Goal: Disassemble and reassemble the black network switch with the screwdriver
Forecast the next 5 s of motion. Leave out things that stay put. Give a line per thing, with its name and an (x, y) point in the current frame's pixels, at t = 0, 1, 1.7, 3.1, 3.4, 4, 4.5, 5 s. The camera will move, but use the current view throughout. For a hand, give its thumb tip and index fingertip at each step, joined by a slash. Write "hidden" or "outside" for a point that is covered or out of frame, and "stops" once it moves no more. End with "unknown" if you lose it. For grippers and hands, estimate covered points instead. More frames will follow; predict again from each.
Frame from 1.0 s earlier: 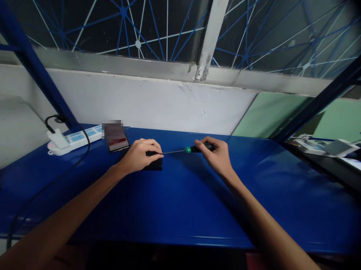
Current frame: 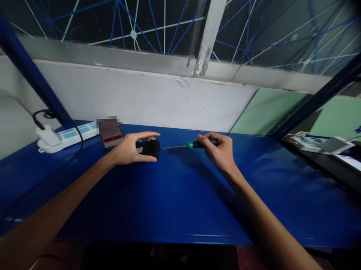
black network switch: (143, 150) (143, 145) (145, 149) (142, 156) stops
green and black screwdriver: (191, 145) (188, 145) (189, 145) (187, 157) stops
left hand: (157, 159)/(160, 136) (156, 153)/(157, 132) (160, 158)/(160, 139) (162, 166)/(164, 148) stops
right hand: (199, 135)/(202, 145) (196, 135)/(198, 145) (198, 131)/(203, 144) (191, 147)/(203, 157) (190, 152)/(196, 152) (191, 156)/(197, 158) (190, 157)/(195, 155) (190, 157)/(194, 153)

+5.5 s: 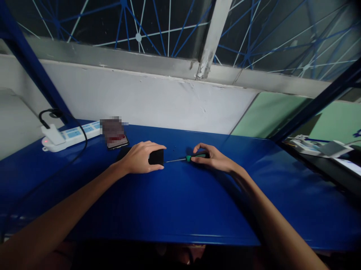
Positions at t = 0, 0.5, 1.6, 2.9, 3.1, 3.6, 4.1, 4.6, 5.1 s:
green and black screwdriver: (189, 158) (188, 156) (189, 159) (188, 154) (188, 157) (189, 157) (189, 158) (188, 158) (198, 148)
left hand: (163, 166)/(166, 149) (163, 166)/(165, 148) (163, 167)/(166, 149) (163, 167)/(166, 148) (163, 167)/(165, 148) (163, 167)/(165, 148) (163, 167)/(166, 148) (163, 167)/(165, 149) (147, 165)/(157, 147)
right hand: (190, 158)/(193, 155) (191, 152)/(193, 153) (193, 161)/(197, 157) (193, 153)/(196, 151) (193, 148)/(200, 159) (191, 150)/(203, 160) (190, 153)/(200, 160) (190, 156)/(196, 158) (197, 143)/(202, 150)

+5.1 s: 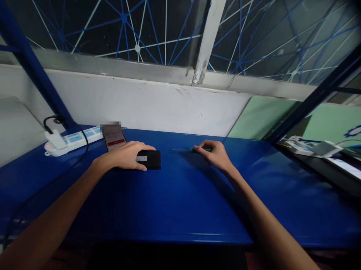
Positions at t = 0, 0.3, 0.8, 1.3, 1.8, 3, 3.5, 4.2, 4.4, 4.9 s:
black network switch: (141, 160) (143, 165) (143, 165) (152, 172) (153, 164) (153, 164) (153, 164) (151, 155) (148, 148) (150, 151)
green and black screwdriver: (195, 150) (194, 150) (194, 152) (194, 149) (193, 147) (187, 152) (187, 152) (198, 143) (195, 145) (193, 146)
left hand: (146, 167)/(155, 150) (149, 149)/(157, 137) (127, 159)/(158, 146) (138, 172)/(162, 160) (163, 157)/(164, 145) (163, 152)/(164, 155) (162, 154)/(164, 151) (165, 167)/(168, 144) (161, 156)/(161, 133) (162, 160)/(164, 136)
right hand: (194, 145)/(199, 152) (194, 147)/(198, 152) (194, 148)/(198, 153) (196, 145)/(200, 151) (195, 143)/(200, 150) (189, 148)/(193, 154) (190, 147)/(195, 153) (202, 139)/(205, 147) (199, 140)/(202, 149) (196, 141)/(199, 149)

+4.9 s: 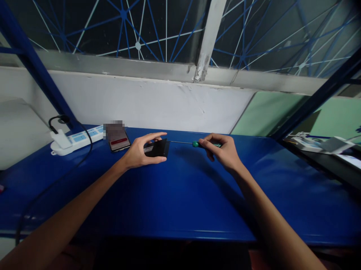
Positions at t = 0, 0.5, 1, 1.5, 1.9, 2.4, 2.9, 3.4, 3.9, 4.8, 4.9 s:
black network switch: (152, 149) (152, 152) (150, 155) (148, 155) stops
green and black screwdriver: (196, 144) (196, 144) (192, 147) (190, 152) stops
left hand: (165, 158)/(166, 134) (168, 163)/(169, 140) (167, 166)/(168, 144) (165, 167)/(167, 146) stops
right hand: (199, 139)/(202, 147) (199, 142)/(206, 140) (197, 147)/(202, 144) (193, 153)/(197, 151) (193, 149)/(198, 153) (194, 147)/(200, 154) (193, 149)/(198, 153) (193, 147)/(203, 157) (193, 152)/(197, 151) stops

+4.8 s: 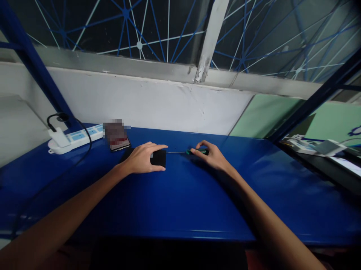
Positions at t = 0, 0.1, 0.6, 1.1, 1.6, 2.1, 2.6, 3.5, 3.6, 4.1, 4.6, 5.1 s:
green and black screwdriver: (189, 152) (189, 151) (188, 150) (188, 151) (188, 152) (201, 141) (196, 147) (193, 145) (191, 146) (189, 150) stops
left hand: (165, 169)/(168, 147) (165, 169)/(168, 147) (165, 169)/(168, 147) (164, 167)/(167, 147) (164, 170)/(167, 148) (167, 173)/(172, 147) (169, 173)/(172, 149) (167, 152)/(168, 146) (167, 152)/(169, 148) (165, 152)/(167, 153) stops
right hand: (192, 150)/(197, 151) (192, 151)/(198, 150) (193, 147)/(199, 148) (191, 153)/(196, 150) (192, 152)/(197, 150) (206, 137)/(212, 148) (199, 143)/(206, 152) (199, 139)/(205, 151) (197, 140)/(202, 152) (193, 144)/(198, 153) (192, 145)/(196, 153) (191, 147)/(197, 154)

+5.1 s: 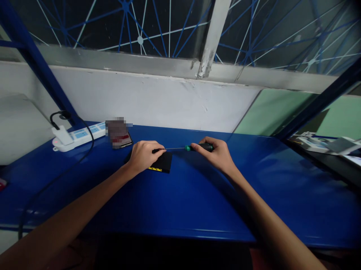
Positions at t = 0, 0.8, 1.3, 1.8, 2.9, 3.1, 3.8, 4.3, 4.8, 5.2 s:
black network switch: (151, 160) (151, 160) (153, 156) (154, 149) (147, 150) (146, 148) (144, 147) (144, 147) (145, 149) (147, 154)
green and black screwdriver: (188, 148) (194, 142) (201, 141) (199, 144) (193, 150) (191, 151) (190, 150) (190, 151) (191, 151) (190, 155)
left hand: (165, 148)/(166, 150) (169, 156)/(169, 142) (171, 169)/(175, 144) (169, 159)/(171, 138) (169, 160)/(169, 141) (168, 158)/(167, 139) (166, 156)/(166, 136) (166, 156)/(167, 137) (166, 159)/(168, 140) (167, 164)/(169, 146)
right hand: (193, 144)/(200, 151) (199, 141)/(204, 142) (206, 137)/(212, 140) (203, 140)/(209, 141) (199, 146)/(202, 148) (197, 147)/(206, 157) (194, 147)/(198, 148) (195, 145)/(198, 149) (196, 143)/(202, 154) (195, 149)/(202, 157)

